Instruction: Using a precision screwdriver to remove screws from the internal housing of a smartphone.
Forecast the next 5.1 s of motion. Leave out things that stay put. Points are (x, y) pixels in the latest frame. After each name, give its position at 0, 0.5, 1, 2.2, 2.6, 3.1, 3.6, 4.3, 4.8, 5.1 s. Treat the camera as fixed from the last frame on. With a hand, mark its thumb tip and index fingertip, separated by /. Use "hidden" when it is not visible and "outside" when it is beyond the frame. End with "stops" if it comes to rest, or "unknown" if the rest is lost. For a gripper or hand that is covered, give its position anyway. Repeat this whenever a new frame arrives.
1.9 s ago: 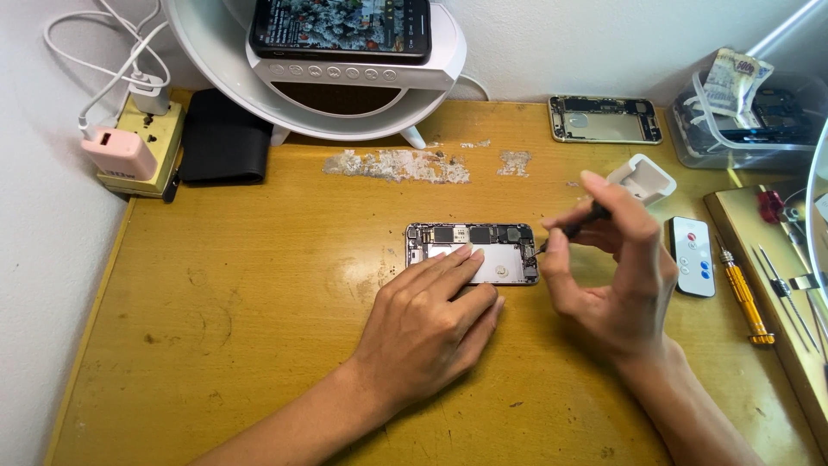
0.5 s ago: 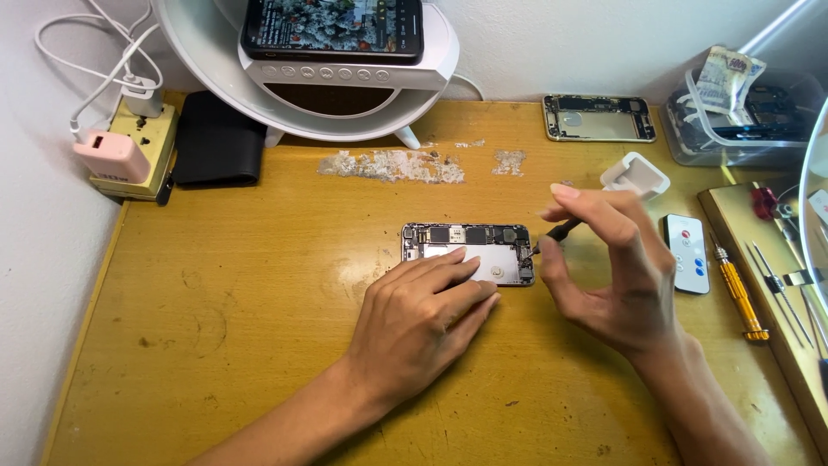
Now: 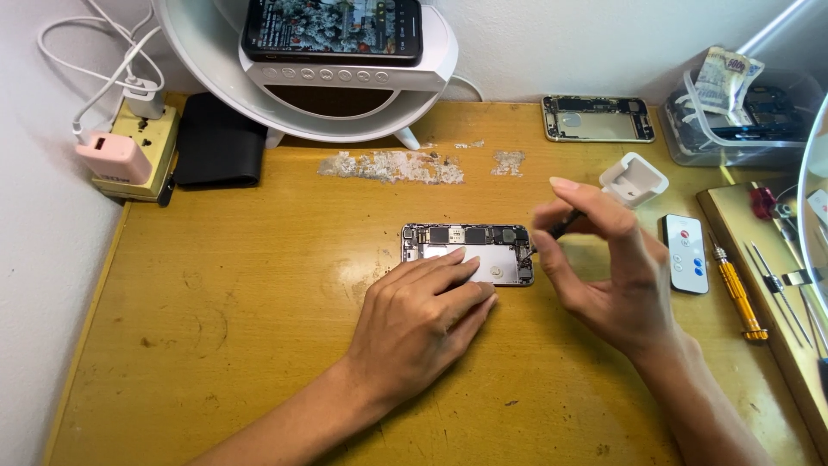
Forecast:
black precision screwdriver: (564, 225) (601, 219) (573, 243) (573, 225) (569, 227) (569, 229) (568, 230) (616, 248) (595, 250) (592, 249)
left hand: (493, 300)/(485, 296) (486, 295)/(487, 285) (485, 294)/(484, 285) (487, 289)/(480, 273) (488, 288)/(484, 280) (486, 291)/(480, 282) (489, 287)/(480, 281) (495, 305)/(493, 290) (490, 300)/(483, 291) (489, 297)/(483, 291)
right hand: (537, 231)/(561, 187) (562, 218)/(634, 161) (531, 250)/(610, 189) (547, 220)/(604, 173) (541, 223)/(600, 174) (539, 226)/(600, 176) (539, 227)/(601, 175) (574, 245)/(669, 210) (556, 251)/(626, 213) (550, 253)/(618, 213)

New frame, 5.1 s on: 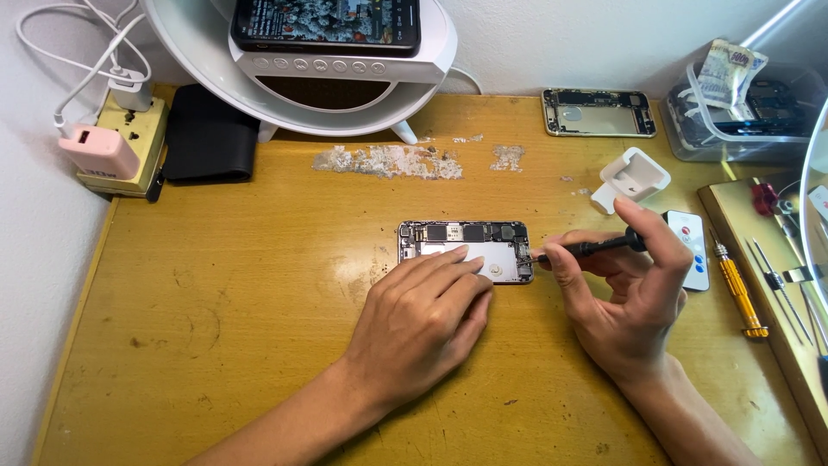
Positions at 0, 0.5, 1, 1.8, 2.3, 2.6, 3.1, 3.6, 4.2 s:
black precision screwdriver: (595, 247) (593, 249) (592, 250) (592, 249) (588, 249) (577, 245) (613, 207) (603, 194) (627, 199)
right hand: (552, 250)/(622, 210) (551, 251)/(622, 211) (553, 251)/(625, 213) (552, 252)/(624, 212) (548, 250)/(614, 211) (539, 255)/(578, 217) (575, 206)/(664, 157) (568, 196)/(636, 151) (592, 189)/(675, 153)

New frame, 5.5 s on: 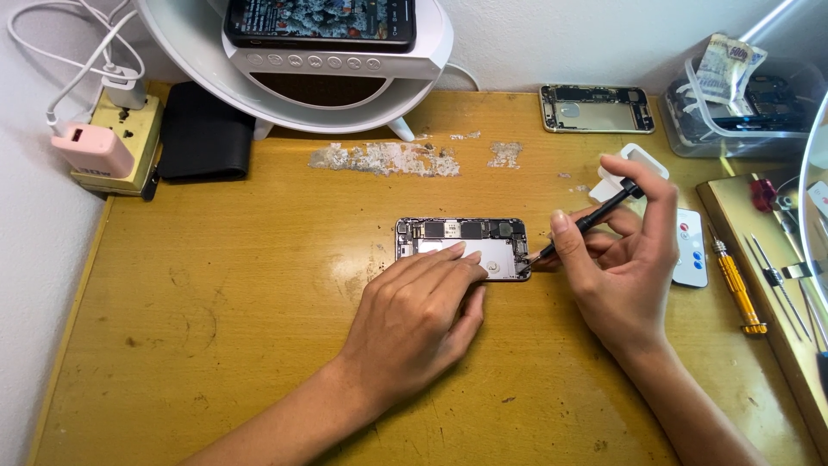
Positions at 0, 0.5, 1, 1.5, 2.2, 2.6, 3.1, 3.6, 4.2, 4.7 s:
black precision screwdriver: (589, 221) (555, 260) (562, 251) (560, 255) (594, 199) (592, 220) (570, 233) (575, 234) (568, 251) (567, 250)
left hand: (480, 293)/(482, 275) (480, 293)/(484, 275) (479, 292)/(486, 272) (479, 292)/(484, 274) (477, 293)/(483, 277) (482, 282)/(477, 241) (481, 277)/(473, 267) (477, 274)/(471, 268) (472, 279)/(471, 270) (473, 279)/(470, 272)
right hand: (556, 214)/(604, 168) (518, 265)/(566, 227) (529, 258)/(576, 212) (534, 260)/(567, 215) (554, 210)/(609, 170) (553, 225)/(610, 179) (540, 239)/(588, 189) (543, 238)/(598, 189) (528, 260)/(590, 213) (526, 259)/(588, 211)

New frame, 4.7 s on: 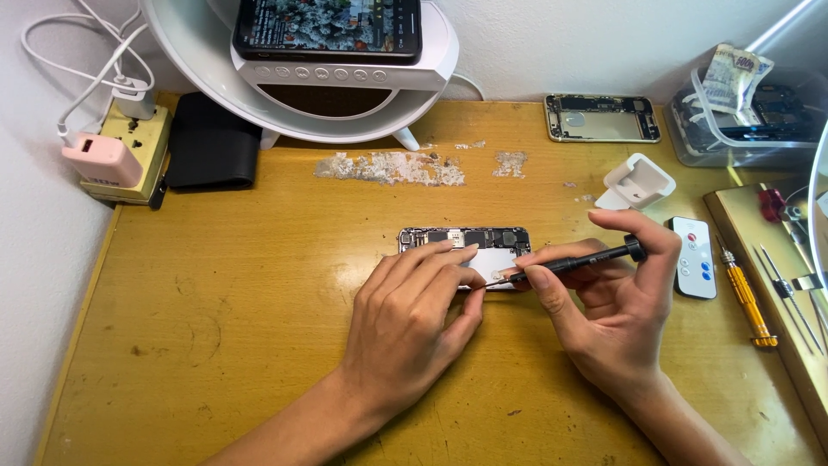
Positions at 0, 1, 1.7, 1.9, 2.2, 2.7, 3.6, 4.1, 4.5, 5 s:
black precision screwdriver: (573, 263) (612, 241) (601, 241) (598, 241) (597, 241) (594, 244) (727, 193) (729, 178) (730, 169) (649, 182)
opened smartphone housing with logic board: (464, 259) (464, 259) (464, 259) (464, 259) (464, 259) (464, 259) (464, 259) (465, 261) (468, 261) (458, 198)
white plastic phone stand: (635, 184) (635, 184) (635, 184) (635, 184) (635, 184) (635, 184) (635, 184) (635, 184) (640, 184) (567, 202)
left hand: (478, 291)/(475, 284) (485, 297)/(479, 273) (485, 298)/(482, 283) (486, 300)/(483, 282) (485, 300)/(484, 281) (483, 298)/(482, 282) (467, 266)/(451, 238) (434, 284)/(398, 232) (439, 283)/(398, 235) (403, 211)/(368, 238)
right hand: (531, 271)/(594, 224) (566, 248)/(653, 190) (558, 252)/(627, 191) (556, 251)/(623, 193) (557, 251)/(622, 194) (553, 253)/(614, 199) (695, 200)/(754, 146) (638, 205)/(674, 180) (640, 202)/(671, 175) (566, 232)/(589, 193)

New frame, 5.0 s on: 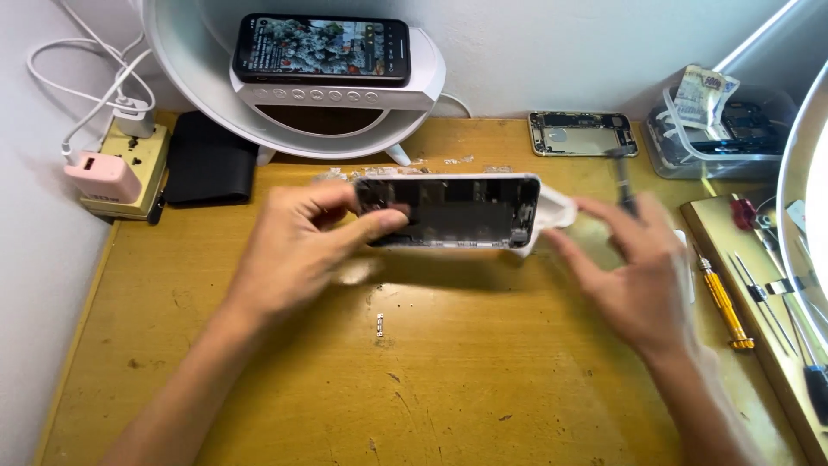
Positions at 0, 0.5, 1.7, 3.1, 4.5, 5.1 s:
black precision screwdriver: (626, 194) (546, 224) (613, 226) (517, 295) (557, 300) (540, 317)
opened smartphone housing with logic board: (448, 211) (443, 241) (459, 270) stops
white plastic phone stand: (550, 214) (446, 282) (458, 241) stops
small metal bracket: (379, 326) (379, 326) (379, 323) (441, 328) (403, 379) hidden
left hand: (396, 223)/(363, 249) (390, 251)/(349, 264) (380, 333)/(383, 325) (435, 337)/(440, 314) (457, 332)/(460, 328) (457, 331)/(463, 322)
right hand: (552, 241)/(572, 205) (495, 297)/(526, 286) (542, 274)/(542, 240) (461, 335)/(470, 316) (467, 324)/(487, 308) (474, 326)/(469, 310)

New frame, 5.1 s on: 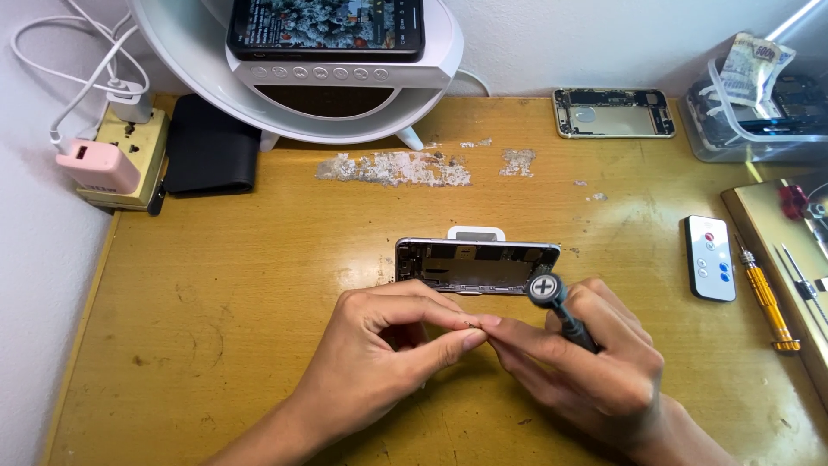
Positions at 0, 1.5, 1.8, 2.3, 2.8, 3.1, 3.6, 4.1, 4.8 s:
black precision screwdriver: (571, 324) (555, 278) (550, 280) (548, 287) (548, 285) (550, 285) (539, 298) (518, 306) (521, 287)
small metal bracket: hidden (459, 344) (459, 345) (460, 345) (461, 346) (462, 345) (461, 346) (463, 324) (468, 291)
left hand: (477, 336)/(483, 327) (453, 322)/(455, 309) (452, 321)/(455, 310) (451, 322)/(456, 311) (451, 323)/(456, 315) (450, 332)/(453, 321) (450, 341)/(434, 336) (454, 324)/(441, 317) (448, 314)/(452, 284)
right hand: (495, 331)/(490, 314) (520, 291)/(526, 295) (510, 299)/(514, 296) (509, 308)/(513, 302) (509, 307)/(514, 304) (508, 307)/(512, 301) (492, 324)/(497, 313) (474, 330)/(484, 322) (490, 294)/(494, 295)

